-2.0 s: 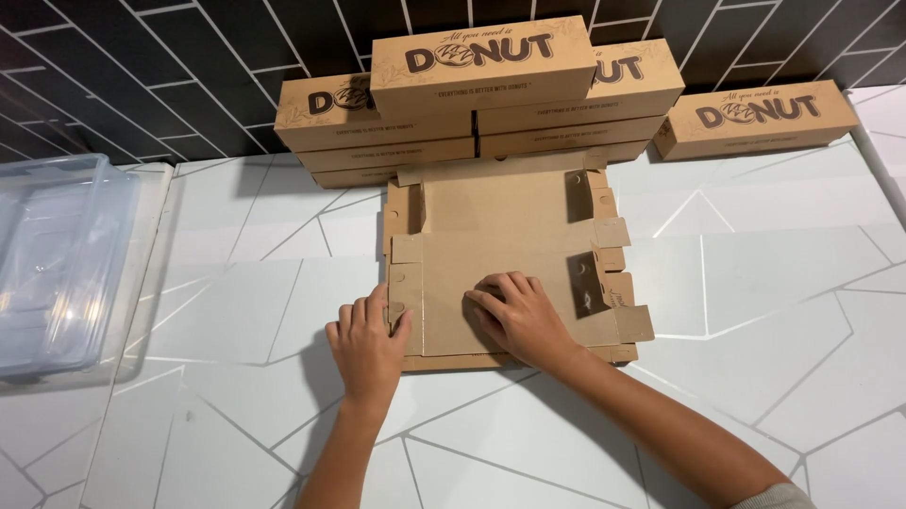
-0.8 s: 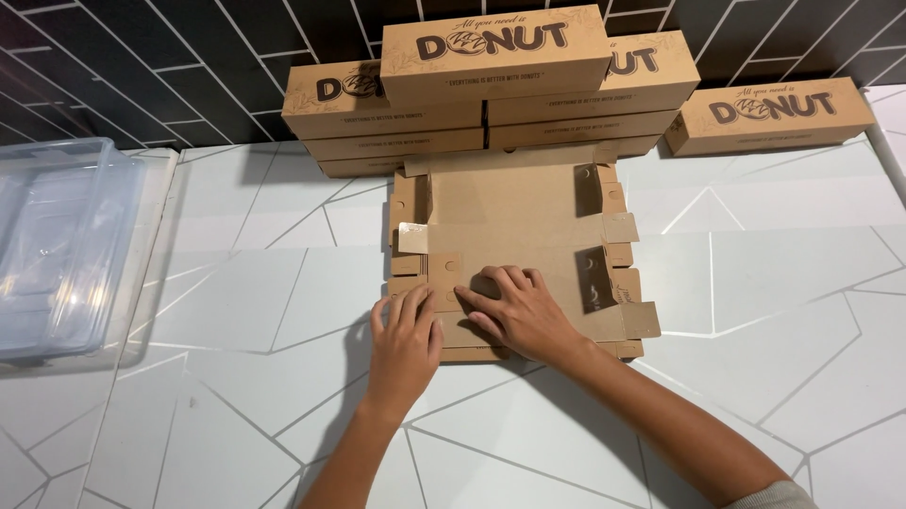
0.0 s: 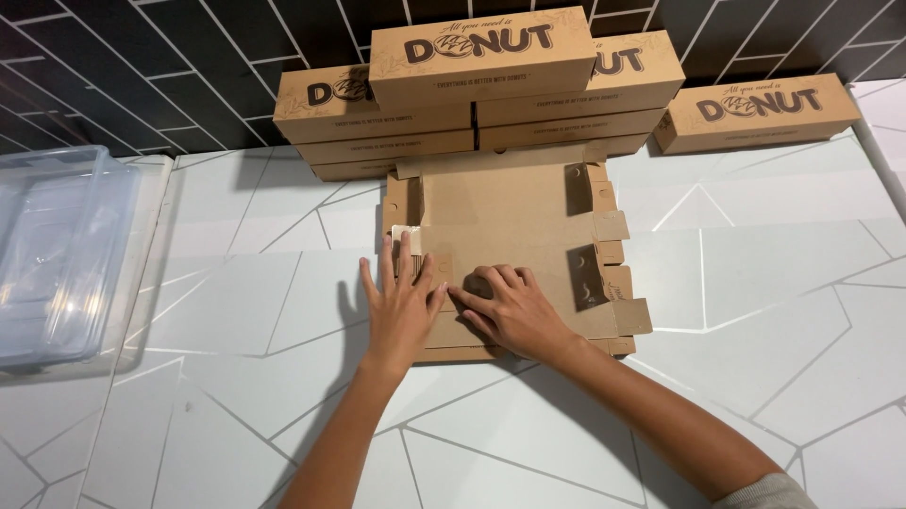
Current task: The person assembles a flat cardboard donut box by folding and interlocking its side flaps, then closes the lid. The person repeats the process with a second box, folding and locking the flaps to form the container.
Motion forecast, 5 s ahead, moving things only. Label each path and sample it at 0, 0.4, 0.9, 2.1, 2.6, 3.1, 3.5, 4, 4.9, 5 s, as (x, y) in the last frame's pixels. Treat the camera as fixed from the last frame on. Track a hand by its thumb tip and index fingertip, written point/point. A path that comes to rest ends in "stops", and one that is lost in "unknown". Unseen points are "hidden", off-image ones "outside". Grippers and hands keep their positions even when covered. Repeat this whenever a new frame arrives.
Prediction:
left hand: (446, 285)/(431, 262) (433, 291)/(426, 266) (432, 292)/(424, 267) (437, 293)/(429, 270) (436, 286)/(426, 265) (436, 285)/(423, 264) (446, 293)/(430, 271) (440, 297)/(424, 275) (455, 339)/(426, 305) (452, 340)/(427, 307)

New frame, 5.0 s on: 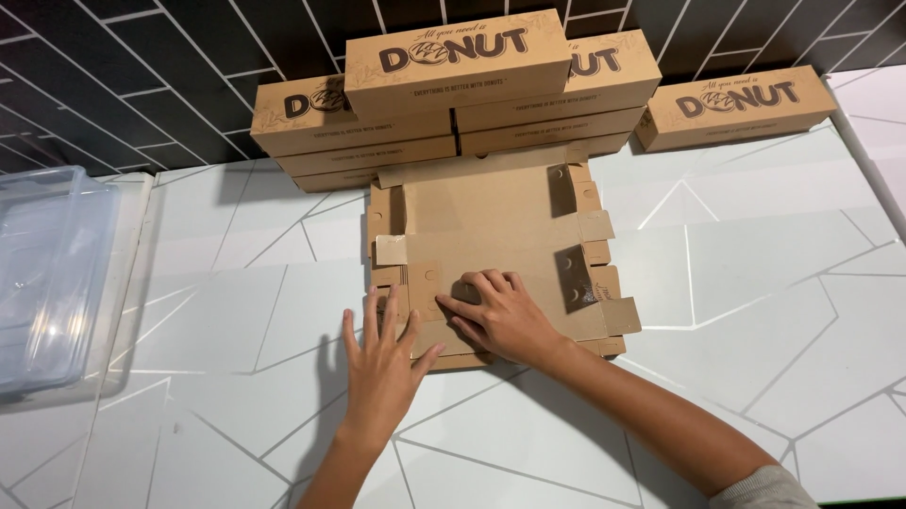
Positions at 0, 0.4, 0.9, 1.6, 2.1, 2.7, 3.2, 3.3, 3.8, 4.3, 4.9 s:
left hand: (442, 346)/(416, 313) (446, 356)/(419, 325) (444, 307)/(415, 283) (452, 318)/(420, 291) (446, 316)/(414, 288) (442, 294)/(414, 274) (448, 297)/(418, 273) (453, 316)/(422, 288) (457, 307)/(424, 279) (469, 312)/(437, 285) (462, 335)/(431, 302)
right hand: (452, 318)/(438, 298) (454, 321)/(442, 299) (453, 321)/(441, 302) (454, 321)/(443, 302) (453, 321)/(444, 302) (453, 320)/(444, 303) (453, 322)/(445, 303) (452, 321)/(443, 302) (453, 321)/(449, 306) (455, 324)/(454, 311) (452, 323)/(443, 304)

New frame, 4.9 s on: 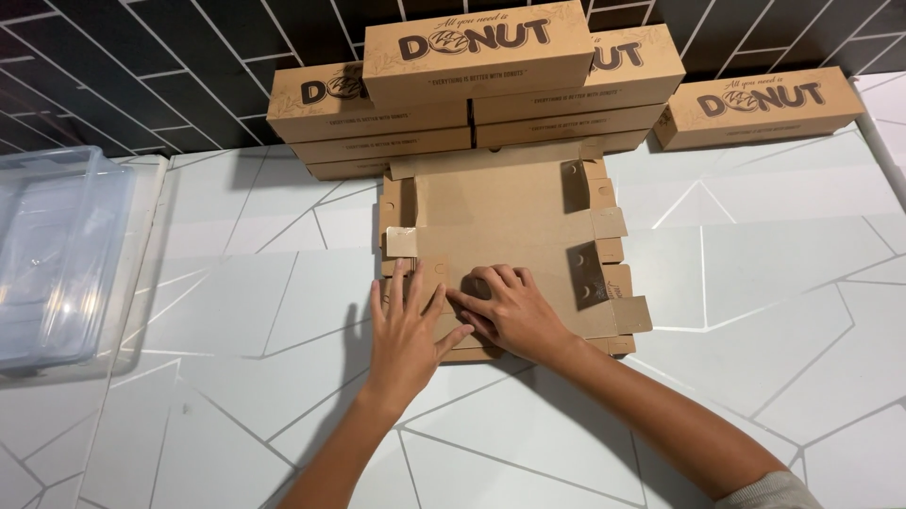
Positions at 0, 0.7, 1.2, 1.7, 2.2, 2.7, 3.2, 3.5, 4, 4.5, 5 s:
left hand: (475, 327)/(444, 293) (467, 317)/(432, 287) (473, 316)/(434, 286) (470, 313)/(431, 283) (465, 307)/(430, 282) (465, 327)/(431, 301) (458, 343)/(422, 312) (459, 290)/(425, 271) (460, 298)/(427, 272) (390, 314)/(373, 304) (406, 344)/(397, 340)
right hand: (465, 315)/(456, 296) (466, 315)/(454, 294) (466, 316)/(455, 295) (466, 315)/(456, 295) (464, 314)/(455, 295) (466, 313)/(456, 294) (463, 310)/(450, 291) (464, 314)/(457, 297) (464, 312)/(457, 296) (603, 265)/(582, 261) (653, 325)/(651, 312)

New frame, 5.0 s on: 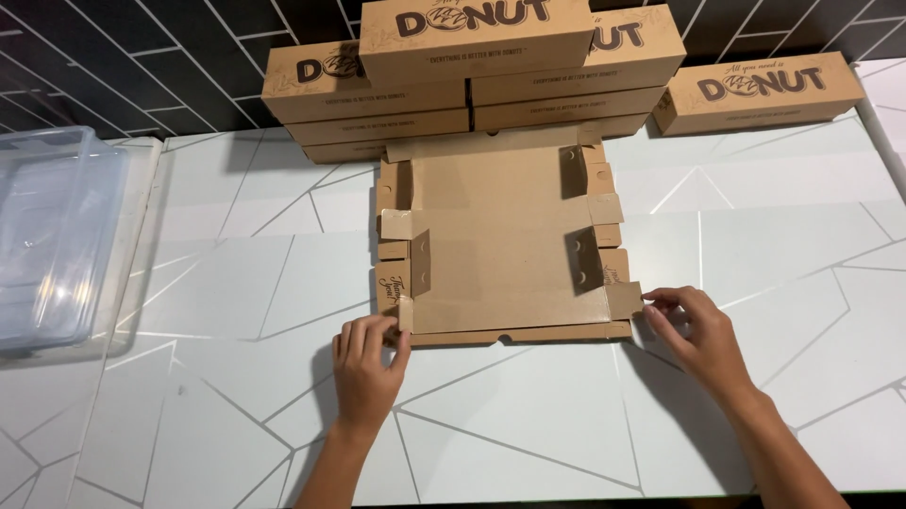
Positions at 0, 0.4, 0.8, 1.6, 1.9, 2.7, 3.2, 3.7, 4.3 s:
unfolded cardboard donut box: (494, 230) (483, 234) (486, 232) (487, 210) stops
left hand: (404, 331)/(394, 327) (416, 337)/(417, 330) (409, 335)/(414, 317) (403, 281)/(398, 267) (406, 279)/(399, 261) (406, 285)/(395, 271) (556, 298)/(567, 268) (584, 283)/(586, 265) (584, 283)/(592, 267)
right hand: (650, 314)/(649, 301) (598, 344)/(591, 324) (605, 333)/(587, 307) (594, 271)/(592, 256) (592, 273)/(589, 242) (590, 278)/(585, 255) (586, 277)/(582, 248) (601, 266)/(612, 227) (611, 259)/(611, 246)

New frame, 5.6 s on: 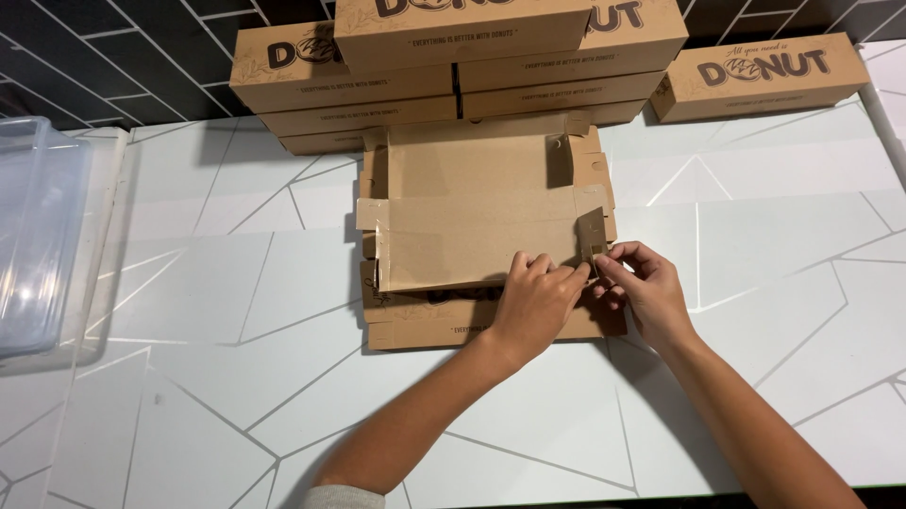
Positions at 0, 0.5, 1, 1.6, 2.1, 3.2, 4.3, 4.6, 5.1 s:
unfolded cardboard donut box: (477, 205) (477, 205) (478, 205) (480, 207) (480, 206) (479, 207) (501, 218) stops
left hand: (577, 284)/(590, 268) (579, 284)/(585, 260) (578, 286)/(587, 259) (579, 287)/(587, 259) (580, 285)/(585, 259) (581, 289)/(574, 278) (409, 278)/(402, 279) (392, 285)/(401, 291) (403, 281)/(408, 293)
right hand: (597, 260)/(606, 258) (603, 256)/(609, 254) (602, 259)/(608, 252) (599, 264)/(609, 249) (598, 263)/(606, 254) (589, 261)/(598, 253) (455, 314)/(429, 297) (457, 310)/(432, 296) (436, 310)/(429, 293)

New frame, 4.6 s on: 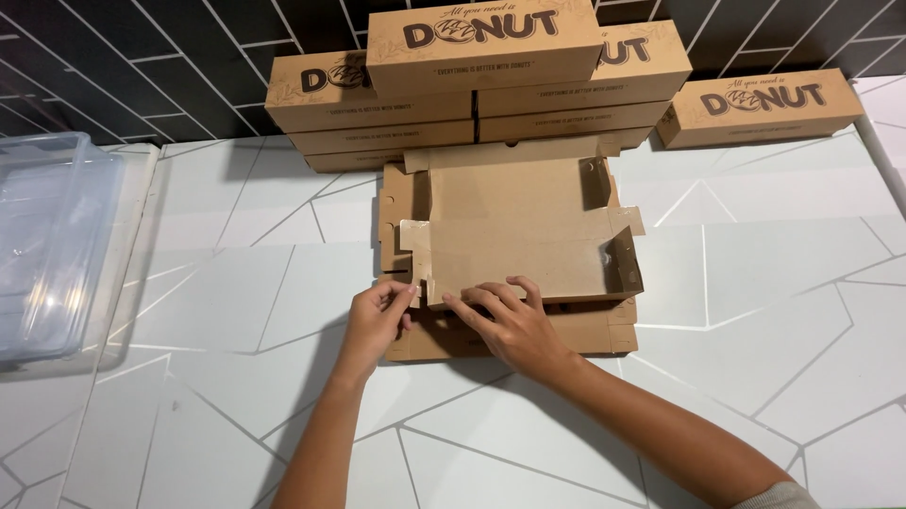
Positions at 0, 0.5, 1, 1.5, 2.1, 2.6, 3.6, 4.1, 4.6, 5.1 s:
unfolded cardboard donut box: (517, 226) (514, 227) (514, 225) (514, 226) (514, 226) (510, 228) (498, 240) (499, 243) (506, 245) (510, 249)
left hand: (411, 291)/(418, 298) (422, 287)/(425, 300) (421, 291)/(425, 306) (423, 295)/(423, 304) (420, 288)/(419, 299) (424, 301)/(412, 298) (401, 264)/(377, 251) (405, 256)/(400, 243) (416, 243)/(428, 258) (432, 254)/(419, 240)
right hand: (473, 316)/(450, 301) (454, 315)/(447, 299) (449, 320)/(435, 296) (450, 324)/(436, 292) (450, 325)/(437, 304) (464, 317)/(449, 302) (599, 229)/(603, 231) (604, 223)/(602, 232) (596, 229)/(597, 226) (598, 239)/(608, 223)

